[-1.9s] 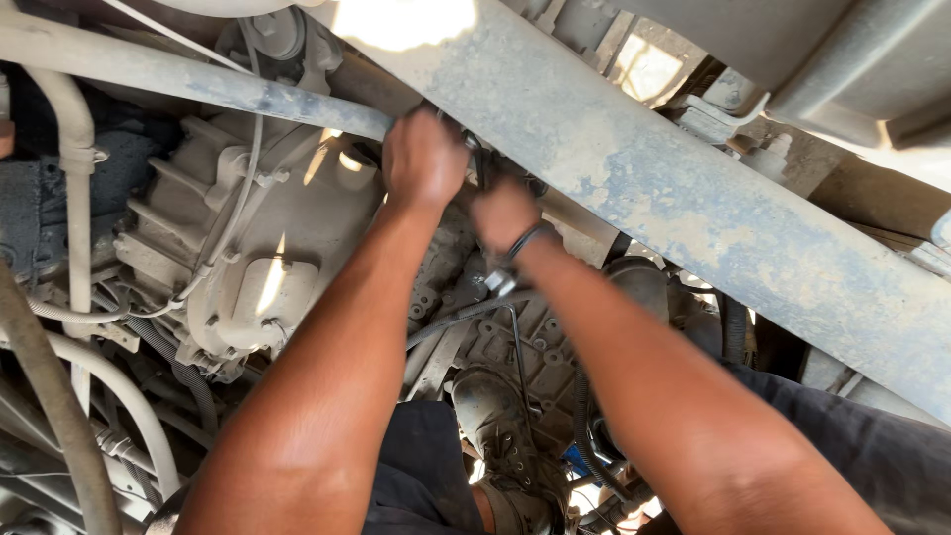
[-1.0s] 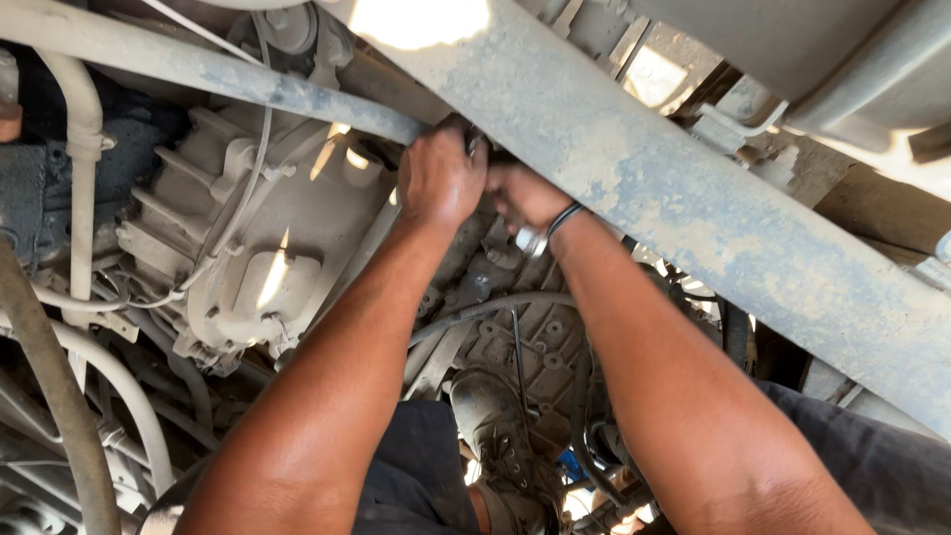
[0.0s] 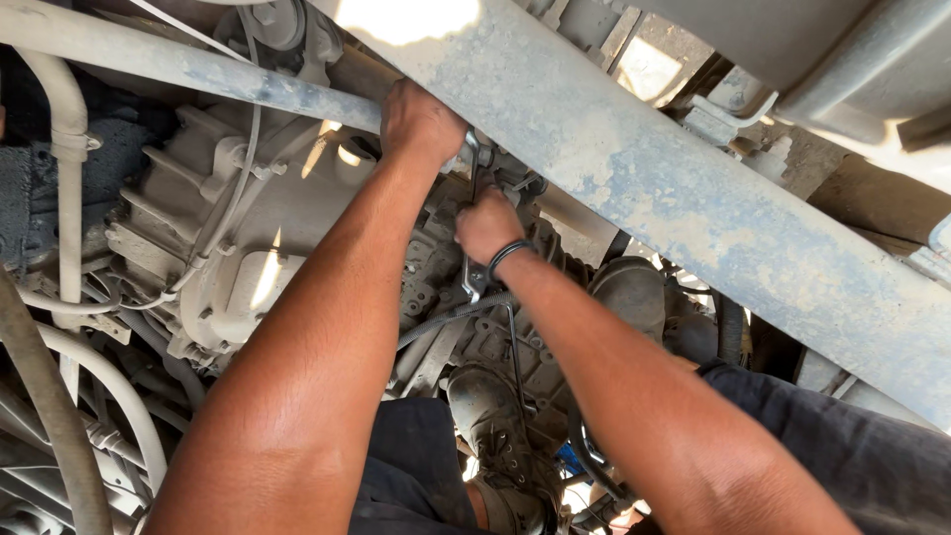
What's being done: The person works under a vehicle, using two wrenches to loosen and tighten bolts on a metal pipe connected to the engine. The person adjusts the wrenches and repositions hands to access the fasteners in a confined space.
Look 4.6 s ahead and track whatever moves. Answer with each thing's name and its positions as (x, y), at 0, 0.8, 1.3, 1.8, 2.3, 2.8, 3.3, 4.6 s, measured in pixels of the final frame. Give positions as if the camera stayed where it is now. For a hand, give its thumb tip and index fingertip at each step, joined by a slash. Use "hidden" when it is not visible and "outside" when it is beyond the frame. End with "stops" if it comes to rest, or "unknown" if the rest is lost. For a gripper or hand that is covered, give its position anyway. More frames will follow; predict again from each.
offset ring wrench: (473, 220) (479, 220) (501, 204) (488, 214) (512, 196) (488, 224) (482, 211) (510, 182)
small open-end wrench: hidden hidden (442, 114) (445, 127) (448, 142) hidden hidden (424, 109)
left hand: (454, 102)/(443, 97) (460, 102)/(452, 98) (454, 125)/(451, 139) (471, 86)/(454, 64) (455, 130)/(453, 131) (445, 100)/(439, 106) (462, 94)/(454, 75) (443, 107)/(442, 128)
right hand: (468, 213)/(478, 196) (480, 217)/(495, 187) (493, 180)/(478, 190) (488, 225)/(498, 191) (493, 168)/(491, 185) (478, 207)/(483, 183) (487, 217)/(504, 158) (487, 177)/(492, 160)

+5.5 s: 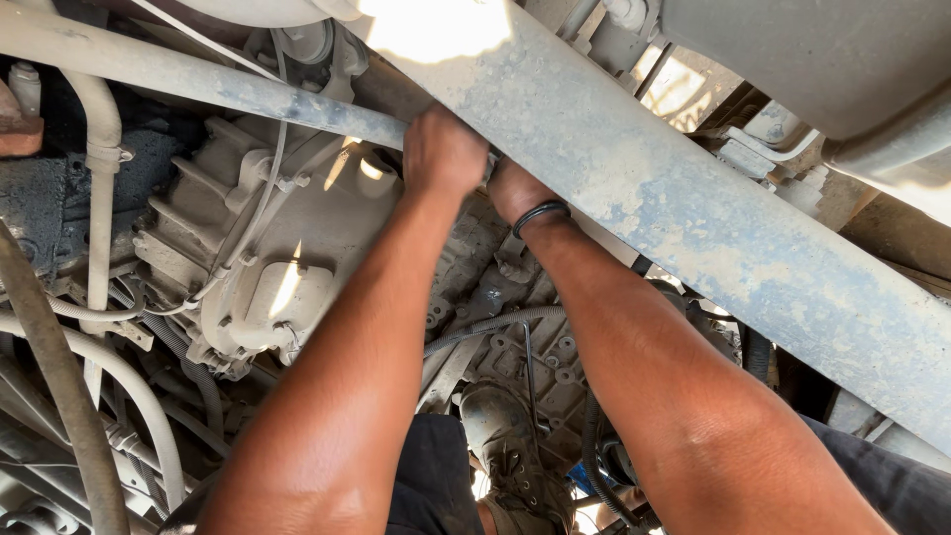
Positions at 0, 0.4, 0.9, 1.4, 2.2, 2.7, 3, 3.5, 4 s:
left hand: (471, 133)/(465, 142) (478, 134)/(472, 135) (489, 114)/(468, 108) (479, 127)/(468, 130) (472, 114)/(463, 114) (470, 120)/(460, 120) (472, 120)/(463, 125) stops
right hand: (495, 151)/(501, 133) (498, 151)/(492, 133) (505, 173)/(505, 146) (482, 153)/(488, 138) (493, 167)/(495, 139) (497, 173)/(493, 156) (493, 175)/(494, 145) (502, 163)/(497, 150) (499, 167)/(497, 146)

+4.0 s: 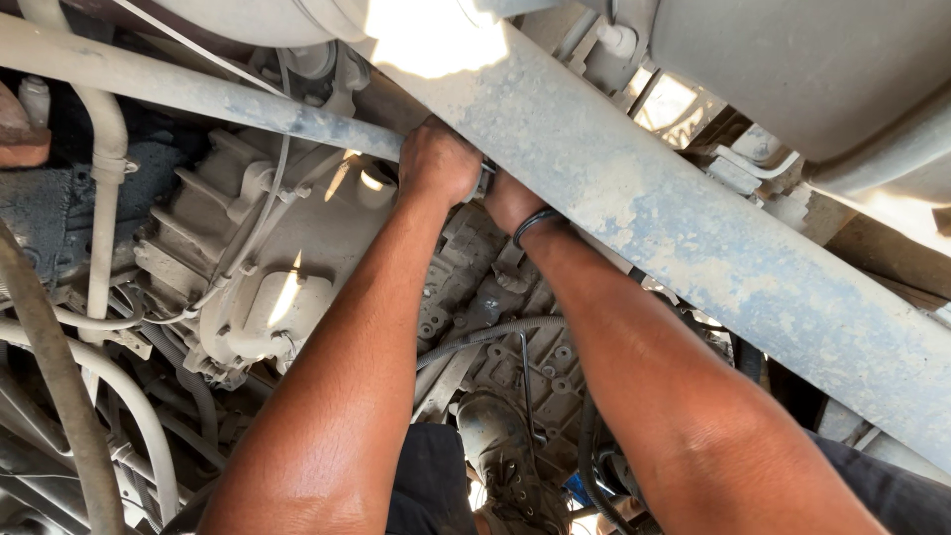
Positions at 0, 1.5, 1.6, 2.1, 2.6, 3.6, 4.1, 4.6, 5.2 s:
offset ring wrench: hidden hidden hidden hidden hidden (531, 243) (543, 266) (546, 272) (623, 338)
small open-end wrench: hidden hidden hidden hidden hidden (445, 151) (426, 144) (406, 138) (475, 343)
small metal bolt: hidden hidden hidden hidden hidden hidden hidden (428, 139) (541, 325)
left hand: (476, 133)/(460, 140) (477, 132)/(460, 139) (474, 132)/(461, 139) (471, 132)/(458, 134) (471, 134)/(457, 140) (447, 152)/(447, 139) (472, 163)/(453, 165) (421, 151)/(413, 152) (515, 315)/(514, 319)
right hand: (496, 182)/(495, 161) (486, 177)/(492, 150) (488, 172)/(493, 154) (492, 159)/(492, 142) (495, 178)/(499, 152) (510, 174)/(504, 179) (514, 220)/(512, 230) (514, 255)/(514, 258) (573, 329)/(569, 323)

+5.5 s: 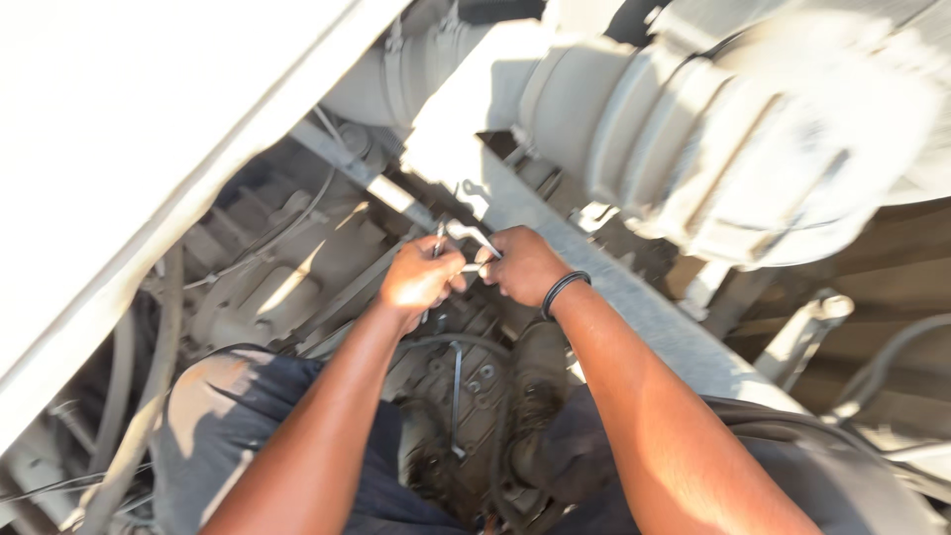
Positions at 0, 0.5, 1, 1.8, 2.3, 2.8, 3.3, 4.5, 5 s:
offset ring wrench: (511, 267) (485, 348) (544, 339) (640, 294) (645, 315) (604, 317) (589, 304) (565, 316) (559, 325)
small open-end wrench: (434, 267) (371, 348) (422, 322) (496, 305) (510, 312) (480, 311) (476, 320) (472, 310) (467, 310)
small metal bolt: (471, 267) (425, 338) (489, 320) (566, 295) (574, 309) (537, 315) (530, 313) (495, 314) (493, 310)
left hand: (461, 262)/(461, 264) (406, 329)/(409, 331) (467, 319)/(473, 315) (548, 302)/(546, 300) (556, 319)/(556, 315) (522, 307)/(530, 331) (516, 313)/(528, 314) (508, 308)/(517, 314) (500, 306)/(510, 315)
right hand: (484, 274)/(483, 271) (450, 352)/(463, 344) (508, 331)/(504, 305) (588, 275)/(592, 311) (596, 317)/(596, 282) (555, 306)/(562, 310) (539, 279)/(554, 317) (519, 317)/(535, 305) (510, 314)/(526, 302)

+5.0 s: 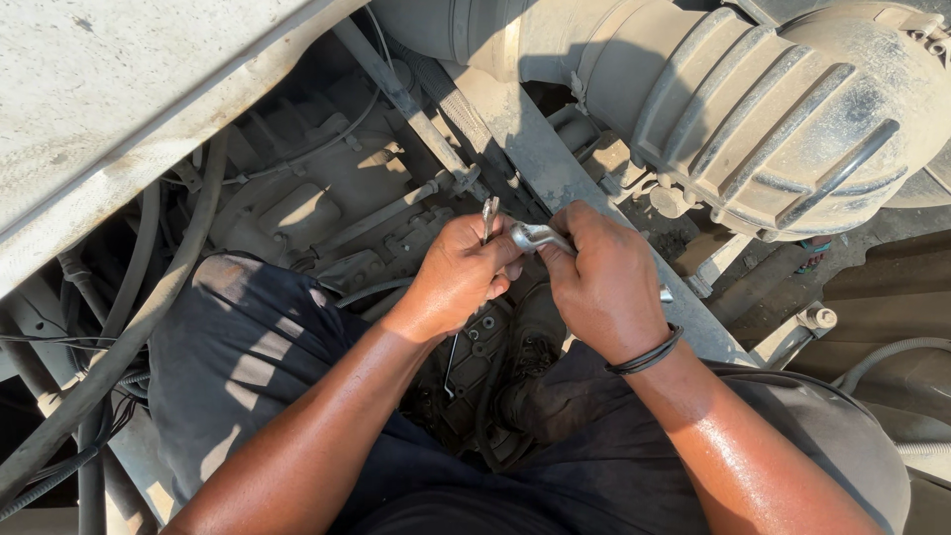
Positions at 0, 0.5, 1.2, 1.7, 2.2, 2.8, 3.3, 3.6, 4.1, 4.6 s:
offset ring wrench: (590, 263) (591, 254) (588, 222) (575, 243) (575, 259) (565, 300) (561, 299) (562, 296) (567, 296) (570, 286)
small open-end wrench: (487, 232) (498, 249) (444, 265) (532, 198) (535, 218) (512, 266) (506, 266) (506, 262) (511, 264) (512, 258)
left hand: (524, 234)/(532, 248) (510, 257)/(498, 265) (432, 313)/(433, 311) (544, 189)/(571, 223) (408, 174)/(402, 171) (427, 184)/(418, 177) (437, 183)/(417, 177) (439, 179)/(419, 177) (431, 173)/(427, 182) (428, 187)/(420, 183)
right hand: (540, 241)/(558, 232) (547, 226)/(570, 234) (534, 199)/(547, 201) (533, 222)/(551, 212) (536, 243)/(553, 244) (517, 289)/(533, 274) (516, 291)/(529, 273) (516, 288)/(529, 272) (519, 291)/(533, 279) (516, 286)/(534, 269)

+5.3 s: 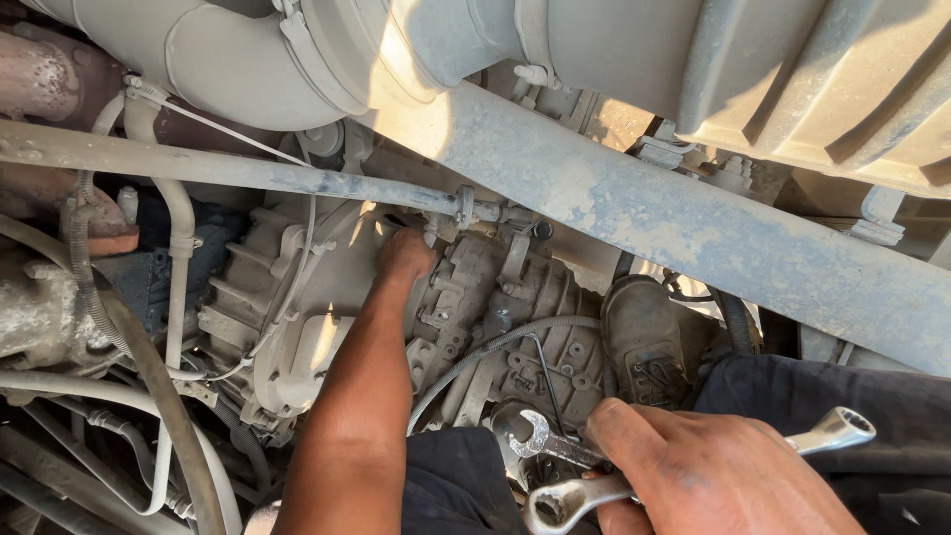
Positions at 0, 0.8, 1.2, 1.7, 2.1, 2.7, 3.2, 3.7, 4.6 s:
offset ring wrench: (698, 468) (696, 477) (688, 492) (730, 483) (741, 478) (741, 472) (763, 462) (764, 463) hidden
small open-end wrench: (571, 452) (569, 475) (557, 492) (556, 502) (544, 502) (555, 495) (545, 480) (552, 480) hidden
left hand: (423, 255)/(419, 250) (424, 249)/(419, 257) (465, 239)/(463, 249) (503, 216)/(494, 213) (505, 210)/(479, 216) (504, 211)/(496, 209) (502, 216)/(501, 214) (502, 215)/(499, 216) (503, 201)/(502, 178)
right hand: (623, 501)/(621, 453) (592, 520)/(620, 475) outside/(614, 486) (591, 517)/(610, 492) (581, 484)/(603, 496) (583, 508)/(606, 475) (590, 477)/(615, 473) (582, 483)/(609, 467) unknown

